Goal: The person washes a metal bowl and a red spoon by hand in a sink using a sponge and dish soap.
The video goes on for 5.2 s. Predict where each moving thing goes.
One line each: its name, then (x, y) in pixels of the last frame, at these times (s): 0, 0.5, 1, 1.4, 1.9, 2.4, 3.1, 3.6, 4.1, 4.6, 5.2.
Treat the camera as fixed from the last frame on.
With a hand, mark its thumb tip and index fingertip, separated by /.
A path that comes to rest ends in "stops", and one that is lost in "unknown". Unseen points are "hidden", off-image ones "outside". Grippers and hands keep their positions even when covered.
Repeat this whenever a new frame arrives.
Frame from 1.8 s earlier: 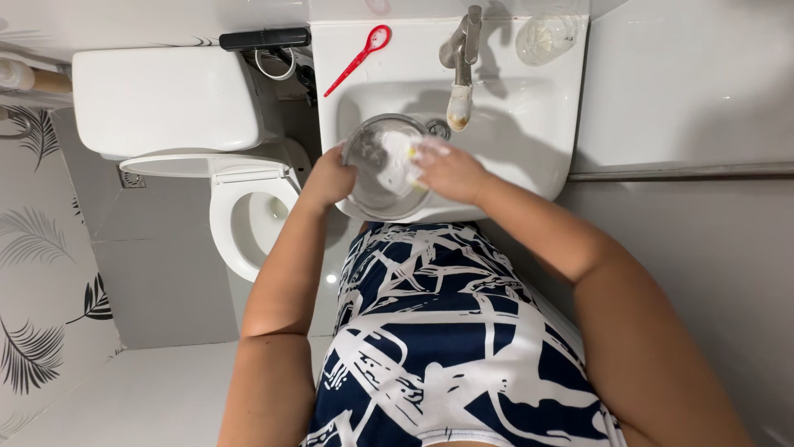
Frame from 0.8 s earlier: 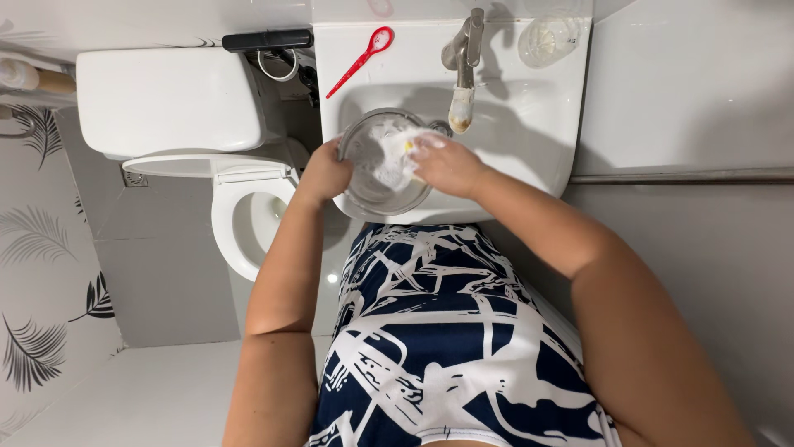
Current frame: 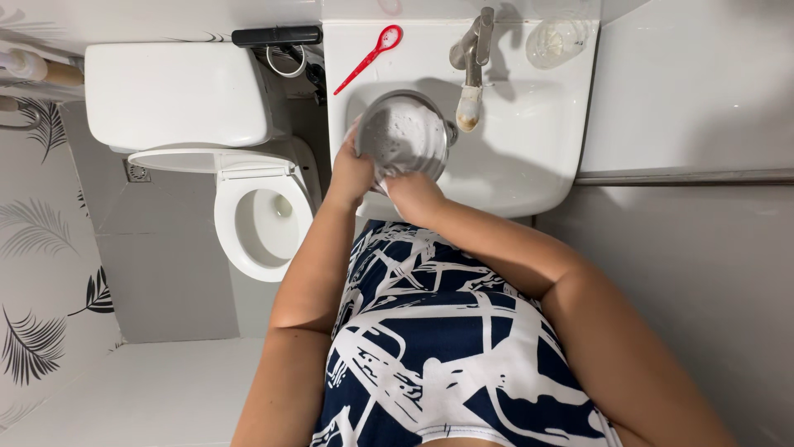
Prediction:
round metal bowl: (402, 140) (390, 144) (394, 154) (394, 155) (394, 134) (392, 141) (379, 137) (388, 149) (386, 152) (394, 143) (423, 152)
yellow sponge: (387, 184) (401, 191) (407, 161) (414, 159) (366, 170) (373, 191) (401, 183) (390, 155) (416, 118) (418, 123) (408, 94)
left hand: (365, 157)/(364, 114) (360, 162)/(358, 122) (367, 149)/(363, 128) (364, 151)/(361, 131) (354, 136)/(357, 128) (352, 143)/(354, 138) (346, 150)/(348, 138) (355, 150)/(356, 138) (354, 155)/(350, 140) (348, 117)/(356, 116) (412, 165)/(419, 154)
right hand: (404, 190)/(398, 183) (408, 189)/(389, 179) (397, 208)/(394, 177) (400, 196)/(391, 187) (365, 185)/(366, 163) (377, 198)/(375, 189) (413, 180)/(403, 170) (404, 175)/(388, 171) (419, 142)/(407, 129) (414, 141)/(409, 105) (417, 120)/(412, 93)

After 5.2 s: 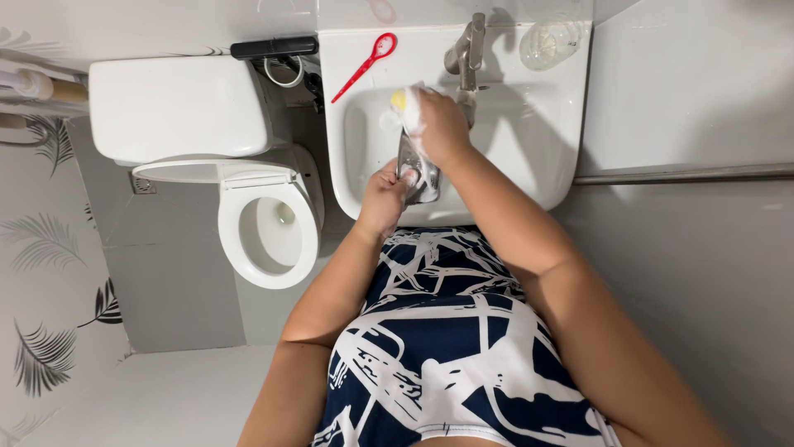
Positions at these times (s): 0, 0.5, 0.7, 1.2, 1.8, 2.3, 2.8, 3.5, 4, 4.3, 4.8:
round metal bowl: (418, 159) (390, 141) (390, 132) (402, 133) (416, 150) (407, 147) (374, 126) (385, 136) (385, 142) (381, 154) (383, 145)
yellow sponge: (402, 103) (390, 154) (395, 144) (429, 91) (420, 100) (405, 96) (407, 111) (432, 96) (430, 103) (417, 149) (382, 190)
left hand: (408, 173)/(415, 161) (378, 165)/(386, 142) (378, 151)/(384, 133) (386, 150)/(391, 141) (402, 172)/(409, 159) (399, 165)/(402, 154) (341, 141)/(359, 128) (327, 140)/(345, 126) (337, 143)/(357, 128) (335, 137)/(363, 126) (354, 167)/(340, 134)
right hand: (412, 129)/(406, 102) (385, 169)/(359, 126) (387, 157)/(371, 103) (426, 95)/(431, 59) (403, 99)/(410, 79) (397, 141)/(394, 124) (400, 140)/(414, 104) (437, 98)/(435, 86) (449, 123)/(422, 112) (413, 153)/(401, 140) (406, 195)/(389, 182)

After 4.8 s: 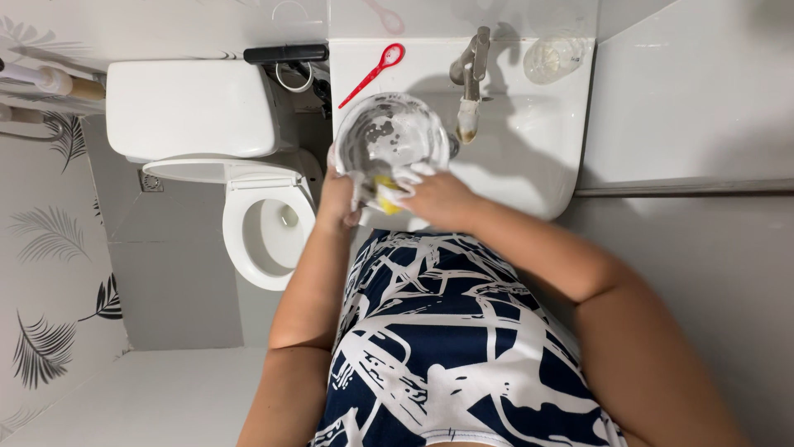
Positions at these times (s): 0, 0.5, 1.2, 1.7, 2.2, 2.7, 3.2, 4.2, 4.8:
round metal bowl: (392, 149) (393, 151) (413, 167) (413, 168) (422, 172) (428, 155) (423, 148) stops
red plastic spoon: (373, 73) (373, 73) (373, 73) (373, 73) (373, 73) (373, 73) (393, 84) (444, 176) (428, 159)
yellow sponge: (390, 194) (395, 147) (409, 154) (411, 187) (453, 200) (487, 194) (481, 179) (474, 156) (578, 43)
left hand: (363, 170)/(350, 138) (372, 188)/(362, 147) (386, 193)/(380, 169) (386, 193)/(381, 165) (391, 183)/(386, 159) (400, 152)/(385, 132) (378, 106)/(374, 89) (429, 186)/(428, 181) (416, 176)/(422, 170)
right hand: (414, 199)/(396, 186) (393, 203)/(397, 152) (401, 201)/(395, 175) (402, 211)/(394, 191) (459, 209)/(444, 198) (472, 204)/(480, 185) (466, 192)/(469, 169) (464, 143)/(459, 138) (604, 30)/(608, 28)

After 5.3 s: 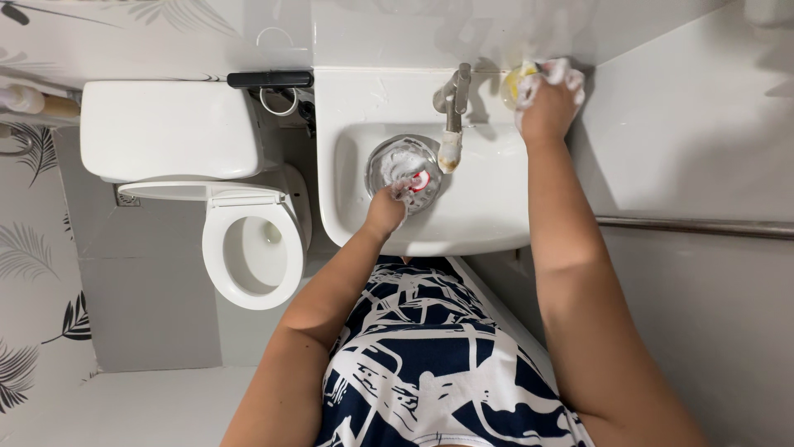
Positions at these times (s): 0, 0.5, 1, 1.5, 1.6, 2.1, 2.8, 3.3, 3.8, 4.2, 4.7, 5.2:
round metal bowl: (404, 173) (404, 173) (404, 173) (404, 173) (404, 173) (404, 173) (404, 173) (404, 173) (404, 173) (461, 185) (489, 196) (445, 191)
red plastic spoon: (411, 187) (424, 177) (433, 211) (427, 209) (425, 208) (426, 199) (434, 184) (439, 173) (463, 159) (440, 164) (434, 191) (407, 187)
left hand: (406, 200)/(416, 181) (430, 185)/(434, 163) (447, 172)/(455, 161) (439, 170)/(446, 167) (442, 170)/(447, 173) (444, 151)/(453, 157) (447, 139)/(463, 137) (452, 158)/(457, 156) (462, 177)/(452, 153) (447, 151)/(457, 145) (443, 155)/(451, 158) (413, 171)/(419, 174)
right hand: (530, 88)/(530, 81) (461, 91)/(464, 60) (451, 165)/(447, 161) (437, 141)/(427, 149) (432, 144)/(426, 149) (439, 146)/(435, 145) (450, 144)/(449, 130) (446, 141)/(440, 141) (447, 178)/(441, 173) (486, 195)/(490, 200) (517, 211)/(525, 218) (449, 233)/(445, 227)

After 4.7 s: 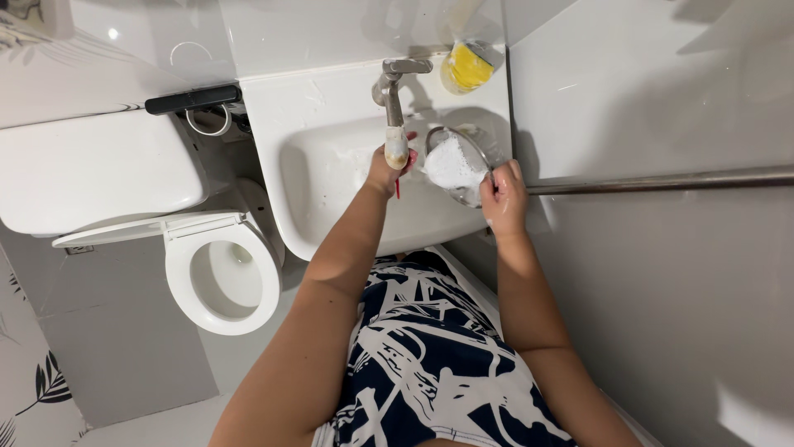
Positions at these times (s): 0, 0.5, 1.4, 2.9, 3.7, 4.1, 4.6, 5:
round metal bowl: (457, 166) (414, 173) (424, 155) (406, 161) (460, 174) (471, 173) (460, 177) (452, 178)
red plastic spoon: (403, 174) (376, 176) (386, 160) (377, 176) (397, 174) (408, 173) (403, 186) (417, 176)
left hand: (406, 137)/(413, 139) (379, 159)/(386, 161) (396, 152)/(404, 154) (379, 156)/(391, 160) (427, 149)/(428, 132) (422, 145)/(427, 136) (411, 132)/(417, 132) (416, 137)/(412, 128)
right hand: (486, 178)/(495, 183) (425, 213)/(421, 208) (410, 177)/(407, 151) (414, 159)/(418, 137) (469, 156)/(475, 165) (476, 164)/(482, 172) (463, 169)/(471, 173) (455, 175)/(465, 178)

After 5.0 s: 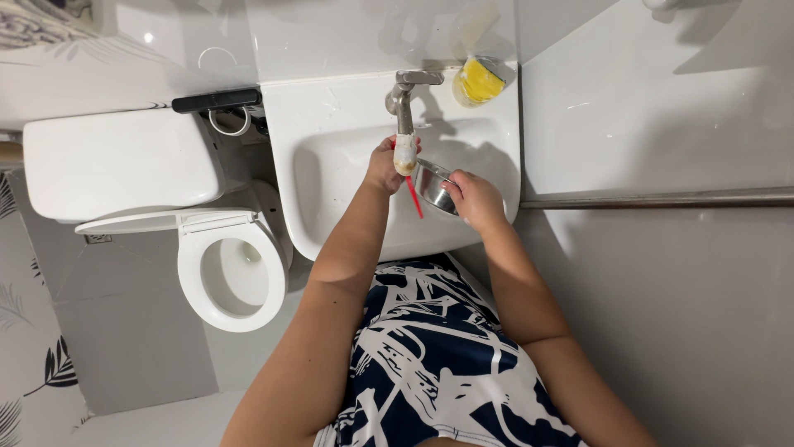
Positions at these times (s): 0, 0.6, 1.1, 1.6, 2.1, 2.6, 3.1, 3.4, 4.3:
round metal bowl: (438, 187) (441, 195) (441, 192) (438, 195) (415, 179) (383, 181) (368, 169) (369, 157) (398, 173)
red plastic spoon: (409, 184) (395, 184) (408, 139) (404, 135) (377, 220) (343, 178) (328, 173) (335, 162) (356, 173)
left hand: (409, 146)/(406, 137) (411, 153)/(414, 148) (408, 142)/(412, 151) (406, 144)/(404, 158) (384, 172)/(394, 195) (355, 182)/(342, 164) (346, 174)/(324, 156) (355, 172)/(328, 150) (364, 172)/(367, 170)
right hand: (444, 184)/(454, 187) (446, 189)/(456, 191) (445, 191)/(454, 193) (440, 194)/(450, 195) (411, 224)/(403, 214) (384, 210)/(375, 186) (382, 202)/(371, 189) (376, 194)/(375, 171) (384, 198)/(374, 182)

